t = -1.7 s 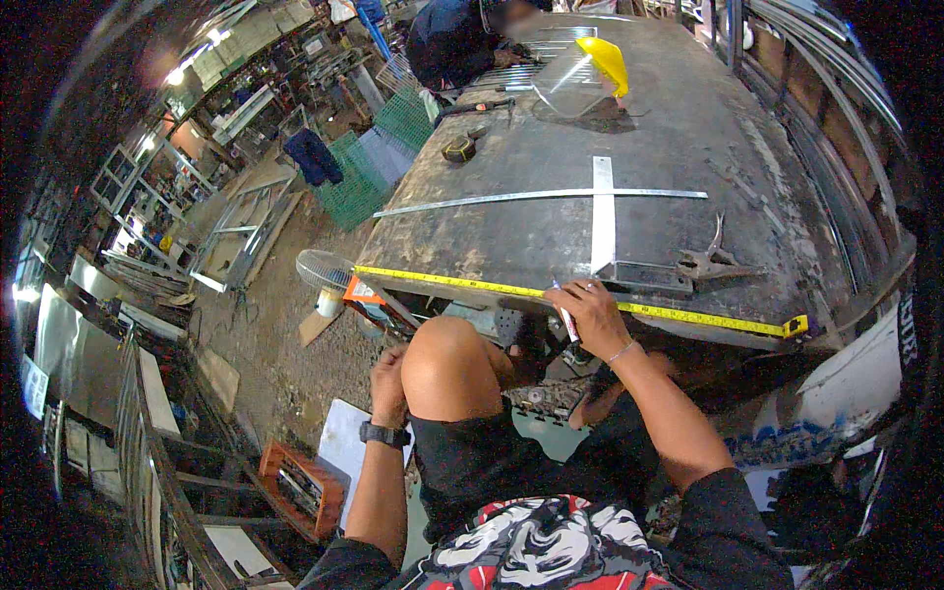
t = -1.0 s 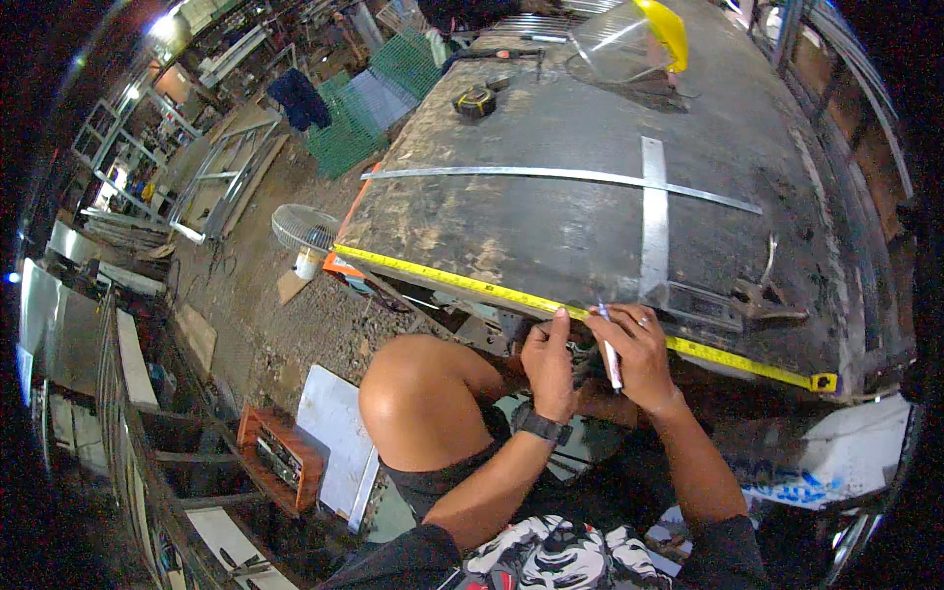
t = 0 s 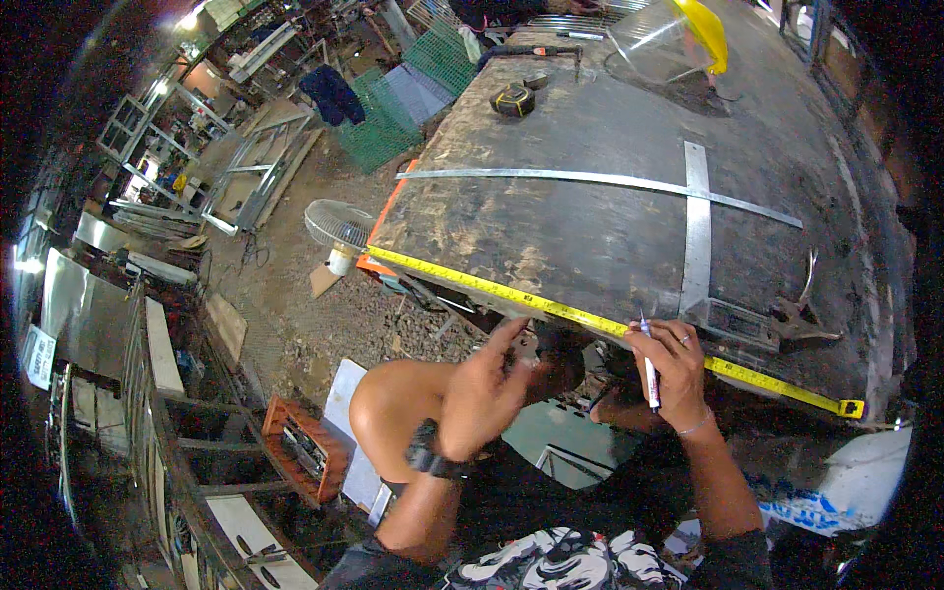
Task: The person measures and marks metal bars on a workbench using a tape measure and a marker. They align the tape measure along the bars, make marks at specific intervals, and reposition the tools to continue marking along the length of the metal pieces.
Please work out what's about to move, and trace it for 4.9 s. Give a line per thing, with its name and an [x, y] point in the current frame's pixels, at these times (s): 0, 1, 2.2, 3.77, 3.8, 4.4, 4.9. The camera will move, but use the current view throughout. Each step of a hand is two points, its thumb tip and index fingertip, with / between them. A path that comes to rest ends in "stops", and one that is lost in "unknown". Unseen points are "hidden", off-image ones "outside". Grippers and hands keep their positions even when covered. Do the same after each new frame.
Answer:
white marker pen: [649, 369] [662, 375] [651, 369] [650, 371] [650, 370] [654, 343] [602, 280]
left hand: [525, 363]/[521, 320] [472, 323]/[466, 276] [504, 346]/[524, 288] [543, 370]/[562, 310] [543, 368]/[560, 309] [534, 358]/[554, 301] [537, 363]/[554, 301]
right hand: [614, 388]/[633, 336] [645, 370]/[644, 343] [625, 382]/[635, 338] [629, 382]/[635, 340] [629, 383]/[635, 340] [627, 331]/[631, 301] [583, 304]/[585, 251]

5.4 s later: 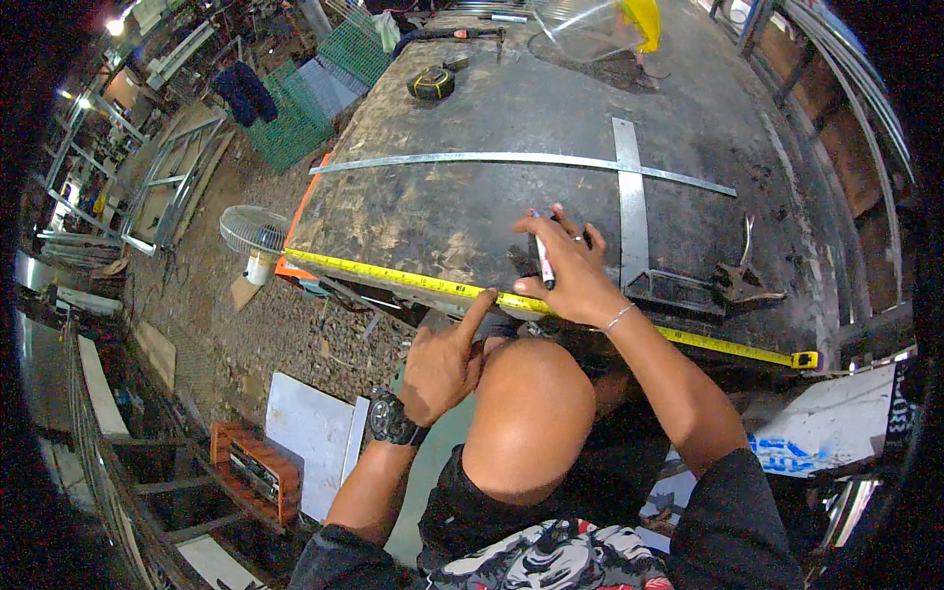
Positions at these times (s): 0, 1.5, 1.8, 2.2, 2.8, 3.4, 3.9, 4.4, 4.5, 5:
white marker pen: [543, 254] [592, 285] [600, 288] [609, 291] [618, 286] [607, 289] [619, 287] [631, 296] stops
right hand: [521, 290]/[524, 230] [552, 286]/[562, 286] [561, 289]/[571, 294] [572, 291]/[585, 298] [580, 283]/[593, 293] [573, 290]/[586, 294] [583, 277]/[592, 285] [599, 288]/[613, 302] stops

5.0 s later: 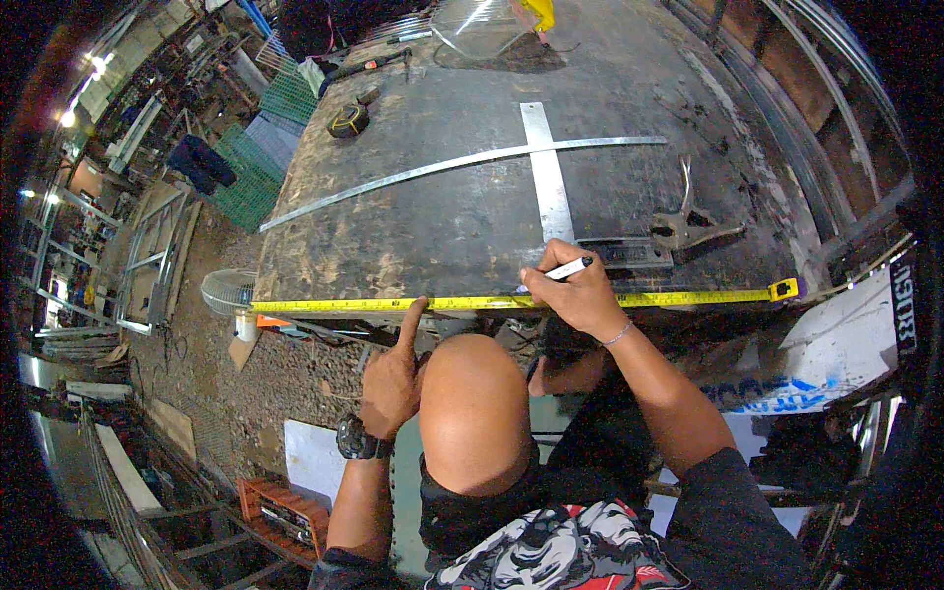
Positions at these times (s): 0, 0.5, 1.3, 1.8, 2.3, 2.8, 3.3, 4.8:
white marker pen: [559, 273] [582, 264] [581, 268] [598, 268] [597, 268] [600, 264] [607, 259] [644, 256]
left hand: [435, 358]/[414, 299] [436, 358]/[414, 299] [435, 356]/[413, 299] [433, 360]/[413, 298] [435, 358]/[412, 300] [437, 359]/[412, 297] [438, 357]/[413, 298] [321, 338]/[278, 313]
right hand: [523, 274]/[542, 283] [545, 262]/[561, 275] [546, 264]/[563, 276] [564, 267]/[580, 277] [559, 270]/[579, 280] [565, 262]/[581, 273] [577, 253]/[591, 260] [632, 240]/[644, 250]

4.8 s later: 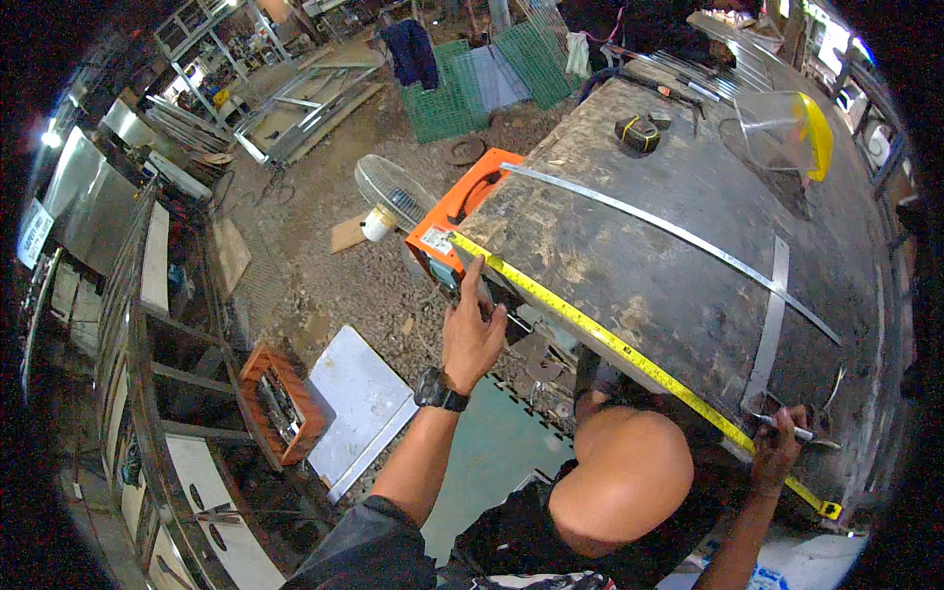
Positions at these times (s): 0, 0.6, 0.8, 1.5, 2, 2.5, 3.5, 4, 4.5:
left hand: [501, 313]/[474, 260] [512, 319]/[512, 266] [509, 323]/[512, 268] [508, 321]/[509, 265] [516, 324]/[525, 274] [530, 336]/[542, 288] [542, 352]/[561, 298] [551, 351]/[546, 305] [544, 342]/[554, 299]

